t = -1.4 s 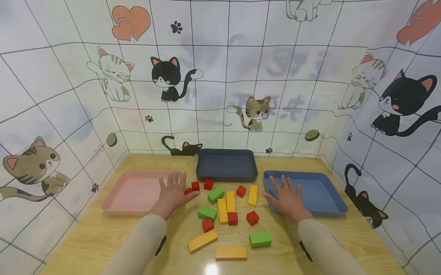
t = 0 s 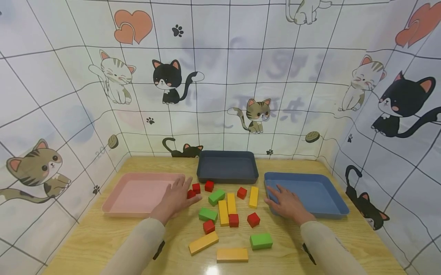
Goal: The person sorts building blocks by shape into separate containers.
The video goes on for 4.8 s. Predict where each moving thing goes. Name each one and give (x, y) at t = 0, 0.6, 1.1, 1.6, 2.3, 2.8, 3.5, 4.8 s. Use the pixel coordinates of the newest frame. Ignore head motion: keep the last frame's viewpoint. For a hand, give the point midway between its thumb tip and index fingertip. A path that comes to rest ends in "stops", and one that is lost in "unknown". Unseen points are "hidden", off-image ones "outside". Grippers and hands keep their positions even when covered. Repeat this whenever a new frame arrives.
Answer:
left hand: (199, 187) (203, 192) (206, 196) (207, 200) (210, 207) (210, 207) (209, 213) (210, 214)

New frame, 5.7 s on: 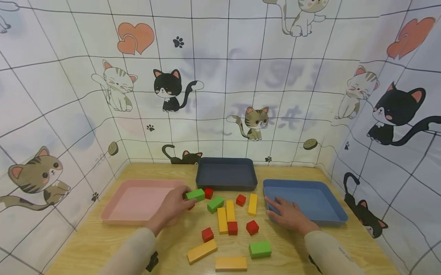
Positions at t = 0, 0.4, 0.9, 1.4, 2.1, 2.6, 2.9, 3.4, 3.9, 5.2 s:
green rectangular block: (196, 196) (185, 189) (170, 184) (159, 186) (152, 193) (150, 194) (147, 196) stops
left hand: (197, 199) (187, 192) (171, 186) (160, 187) (154, 198) (150, 195) (153, 190) (166, 184) (182, 182) (210, 196)

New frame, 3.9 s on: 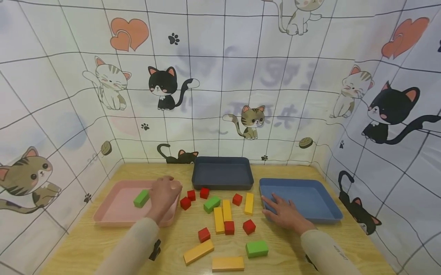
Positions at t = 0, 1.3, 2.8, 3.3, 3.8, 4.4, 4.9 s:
left hand: (178, 182) (206, 196) (212, 204) (213, 206) (212, 207) (211, 205) (210, 200)

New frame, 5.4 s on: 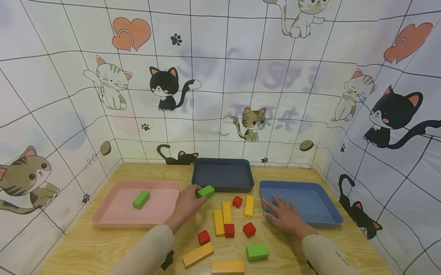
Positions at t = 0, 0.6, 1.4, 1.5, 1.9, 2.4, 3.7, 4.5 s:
green rectangular block: (205, 192) (192, 186) (169, 182) (166, 182) (149, 183) (132, 187) (131, 197) (129, 202)
left hand: (206, 194) (194, 188) (170, 183) (166, 183) (149, 185) (136, 188) (135, 193) (160, 182)

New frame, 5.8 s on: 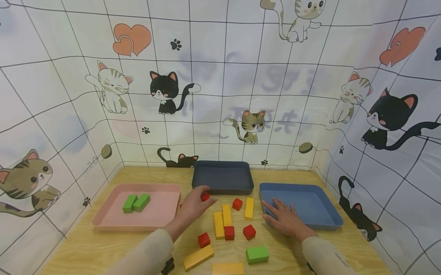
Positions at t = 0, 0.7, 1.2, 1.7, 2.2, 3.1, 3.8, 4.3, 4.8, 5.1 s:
green rectangular block: (257, 254) (257, 254) (257, 254) (257, 254) (258, 254) (255, 247) (242, 222) (228, 202) (210, 189) (198, 186)
left hand: (216, 195) (243, 218) (255, 237) (257, 251) (256, 258) (254, 249) (241, 224) (228, 205) (210, 193) (199, 190)

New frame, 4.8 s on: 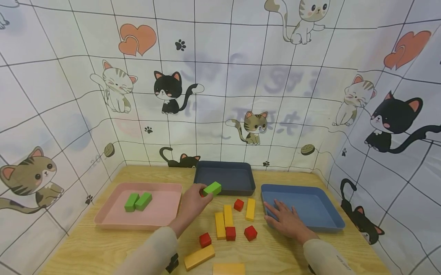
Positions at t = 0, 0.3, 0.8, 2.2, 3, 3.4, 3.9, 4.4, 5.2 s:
green rectangular block: (212, 189) (201, 187) (182, 186) (160, 192) (165, 198) (165, 198) hidden hidden hidden
left hand: (212, 193) (202, 190) (183, 189) (163, 195) (168, 193) (176, 194) (183, 199) (185, 201) (184, 206)

